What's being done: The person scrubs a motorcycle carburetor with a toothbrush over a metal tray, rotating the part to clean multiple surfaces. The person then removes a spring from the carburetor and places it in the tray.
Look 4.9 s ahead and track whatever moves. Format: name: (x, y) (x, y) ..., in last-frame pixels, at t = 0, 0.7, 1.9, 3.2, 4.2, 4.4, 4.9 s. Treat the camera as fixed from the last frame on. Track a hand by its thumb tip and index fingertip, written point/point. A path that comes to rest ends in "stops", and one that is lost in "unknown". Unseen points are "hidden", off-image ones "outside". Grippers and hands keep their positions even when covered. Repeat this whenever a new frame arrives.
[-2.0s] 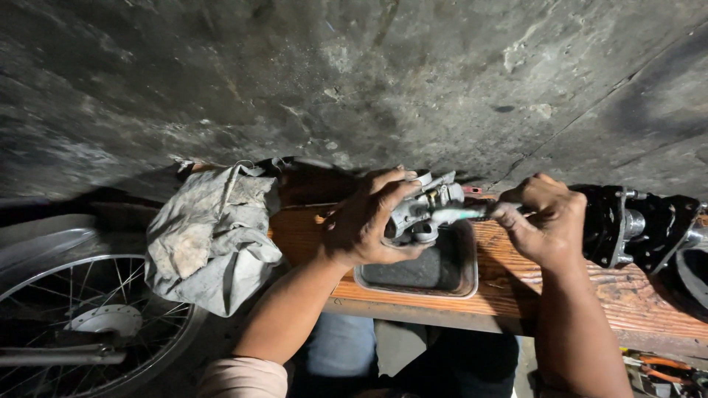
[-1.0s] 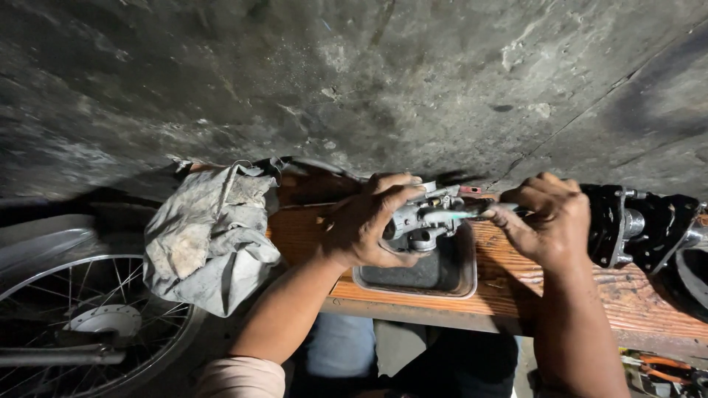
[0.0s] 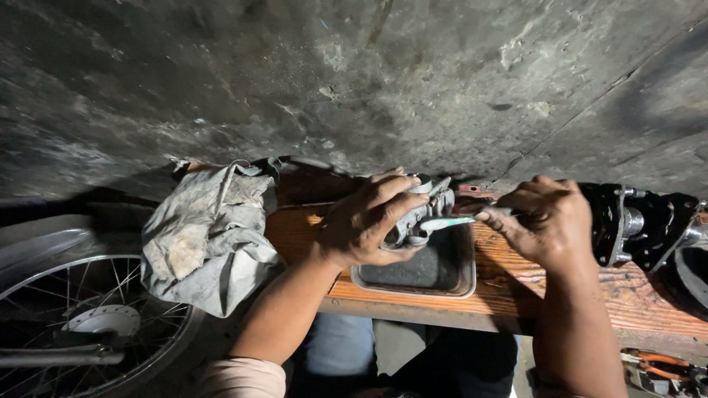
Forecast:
silver metal carburetor: (419, 212) (408, 196) (415, 211) (411, 209) (403, 212) stops
white and green toothbrush: (467, 220) (424, 257) (475, 216) (470, 217) (472, 215) (474, 224) (482, 224)
left hand: (423, 244)/(420, 197) (410, 220)/(411, 189) (423, 238)/(418, 196) (417, 239)/(410, 196) (411, 250)/(401, 190) (409, 249)/(397, 187) (404, 250)/(390, 189)
right hand: (482, 214)/(501, 208) (455, 267)/(469, 244) (497, 211)/(539, 223) (486, 210)/(504, 212) (486, 209)/(509, 215) (486, 215)/(508, 225) (492, 213)/(537, 230)

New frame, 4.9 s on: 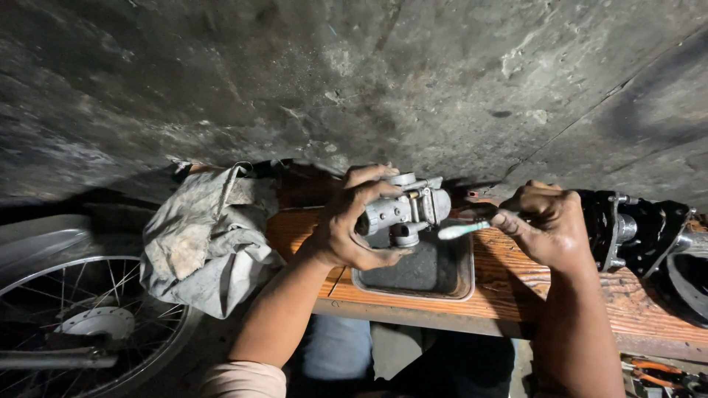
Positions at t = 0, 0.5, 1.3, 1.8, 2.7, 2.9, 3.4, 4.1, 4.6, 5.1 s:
silver metal carburetor: (404, 209) (403, 209) (410, 217) (417, 226) (408, 221) (401, 221) (411, 225) (436, 209) (450, 199) (449, 201)
white and green toothbrush: (481, 226) (486, 222) (491, 225) (496, 211) (469, 228) (433, 245) (430, 245) stops
left hand: (406, 250)/(394, 190) (404, 250)/(390, 194) (409, 252)/(405, 208) (413, 258)/(417, 230) (410, 250)/(406, 221) (408, 248)/(403, 215) (414, 254)/(423, 218) (428, 259)/(438, 257) (431, 211)/(446, 206) (418, 215)/(435, 189)
right hand: (492, 215)/(535, 232) (496, 210)/(531, 231) (507, 220)/(542, 231) (510, 202)/(556, 226) (493, 215)/(534, 230) (457, 233)/(480, 223) (454, 244)/(464, 222) (468, 244)/(465, 186) (462, 225)/(500, 192) (474, 221)/(515, 185)

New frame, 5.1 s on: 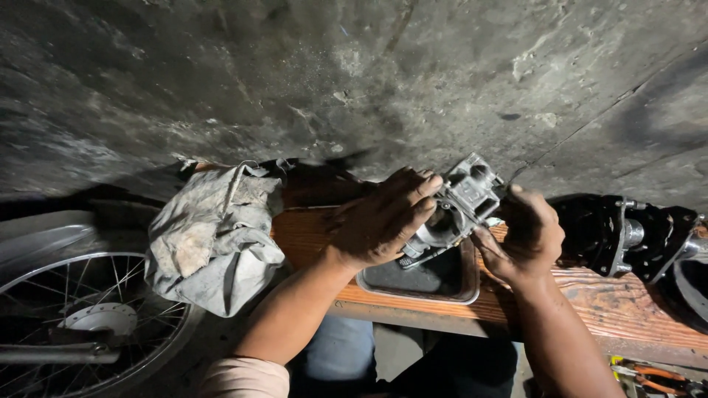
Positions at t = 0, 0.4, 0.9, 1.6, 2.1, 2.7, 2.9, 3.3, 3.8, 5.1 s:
silver metal carburetor: (454, 207) (458, 208) (454, 206) (450, 212) (451, 213) (434, 223) (417, 216) (406, 215) (400, 224) (403, 228)
white and green toothbrush: (436, 253) (436, 253) (436, 253) (436, 253) (436, 253) (436, 253) (436, 253) (440, 253) (482, 231) (458, 241)
left hand: (421, 221)/(439, 196) (426, 225)/(447, 224) (417, 221)/(446, 227) (423, 220)/(439, 209) (422, 225)/(441, 213) (429, 256)/(423, 195) (417, 245)/(411, 190) (404, 233)/(403, 194) (395, 251)/(402, 200) (393, 249)/(407, 202)
right hand: (478, 228)/(521, 192) (473, 227)/(510, 190) (478, 231)/(516, 196) (472, 232)/(508, 201) (471, 231)/(506, 202) (469, 259)/(481, 238) (460, 243)/(475, 220) (457, 262)/(458, 245) (501, 236)/(505, 245) (483, 246)/(483, 240)

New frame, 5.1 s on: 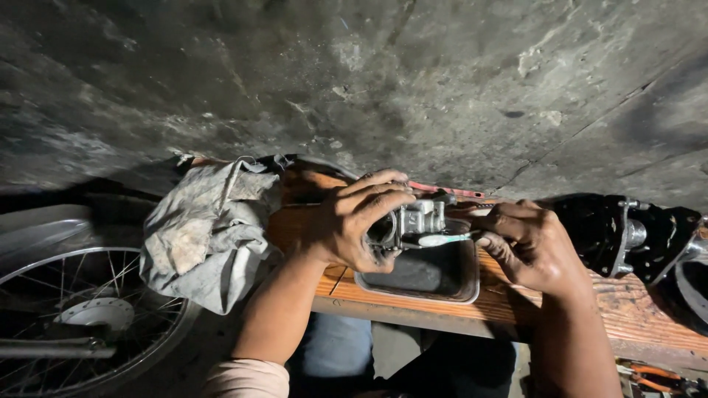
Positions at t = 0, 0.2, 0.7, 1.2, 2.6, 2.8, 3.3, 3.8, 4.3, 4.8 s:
silver metal carburetor: (406, 223) (406, 227) (408, 228) (405, 225) (405, 238) (404, 237) (401, 234) (400, 227) (403, 228) (409, 239)
white and green toothbrush: (465, 237) (467, 240) (477, 232) (490, 239) (482, 226) (487, 219) (475, 225) (485, 232) (480, 237) (484, 238)
left hand: (396, 244)/(410, 197) (396, 249)/(412, 201) (397, 247)/(413, 201) (395, 244)/(409, 198) (400, 259)/(417, 214) (398, 256)/(415, 209) (393, 250)/(413, 207) (392, 253)/(404, 200) (393, 253)/(406, 198) (405, 262)/(422, 213)
right hand: (486, 241)/(485, 235) (483, 241)/(496, 248) (489, 234)/(515, 248) (497, 236)/(510, 250) (495, 224)/(511, 237) (503, 217)/(509, 220) (490, 227)/(516, 243) (496, 228)/(523, 245) (491, 236)/(506, 244) (499, 233)/(513, 250)

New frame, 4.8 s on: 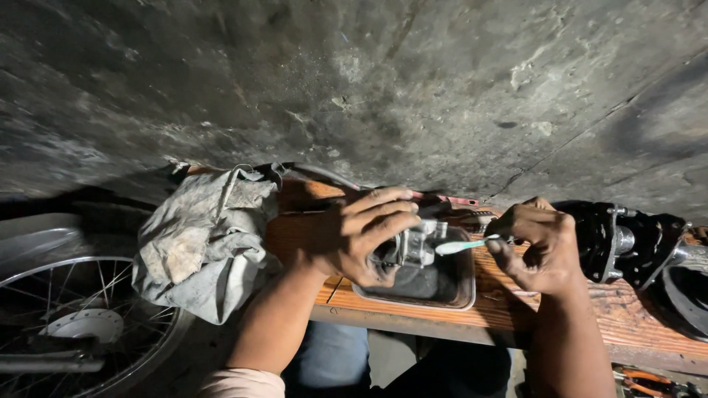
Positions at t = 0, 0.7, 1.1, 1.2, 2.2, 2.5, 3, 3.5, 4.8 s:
silver metal carburetor: (406, 244) (415, 254) (426, 248) (424, 250) (438, 248) (437, 255) (443, 258) (444, 262) (385, 210)
white and green toothbrush: (480, 242) (471, 243) (497, 226) (478, 244) (503, 220) (488, 245) (504, 221) (488, 231) (444, 254)
left hand: (402, 267)/(419, 218) (414, 265)/(420, 237) (419, 250)/(423, 235) (426, 241)/(421, 242) (428, 250)/(430, 250) (424, 250)/(436, 247) (429, 257)/(439, 251) (437, 261)/(450, 254) (389, 187)/(389, 179)
right hand: (493, 238)/(507, 255) (485, 243)/(508, 255) (509, 224)/(532, 251) (491, 242)/(506, 255) (516, 220)/(529, 241) (500, 242)/(518, 259) (517, 218)/(519, 232) (498, 230)/(518, 255) (466, 270)/(471, 248)

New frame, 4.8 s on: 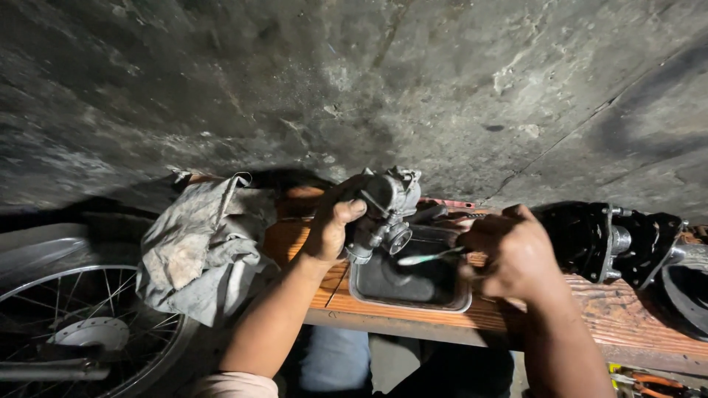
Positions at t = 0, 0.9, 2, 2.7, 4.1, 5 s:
silver metal carburetor: (382, 212) (390, 220) (394, 222) (389, 212) (351, 215) (376, 237)
white and green toothbrush: (442, 255) (468, 230) (461, 229) (451, 229) (450, 254) (442, 245)
left hand: (384, 190)/(385, 182) (386, 198)/(397, 190) (400, 202)/(403, 195) (382, 209)/(381, 186) (319, 218)/(334, 193) (358, 260)/(361, 211)
right hand: (465, 270)/(469, 249) (486, 230)/(486, 228) (468, 231)/(468, 234) (468, 236)/(471, 227) (469, 263)/(471, 256) (460, 255)/(462, 261)

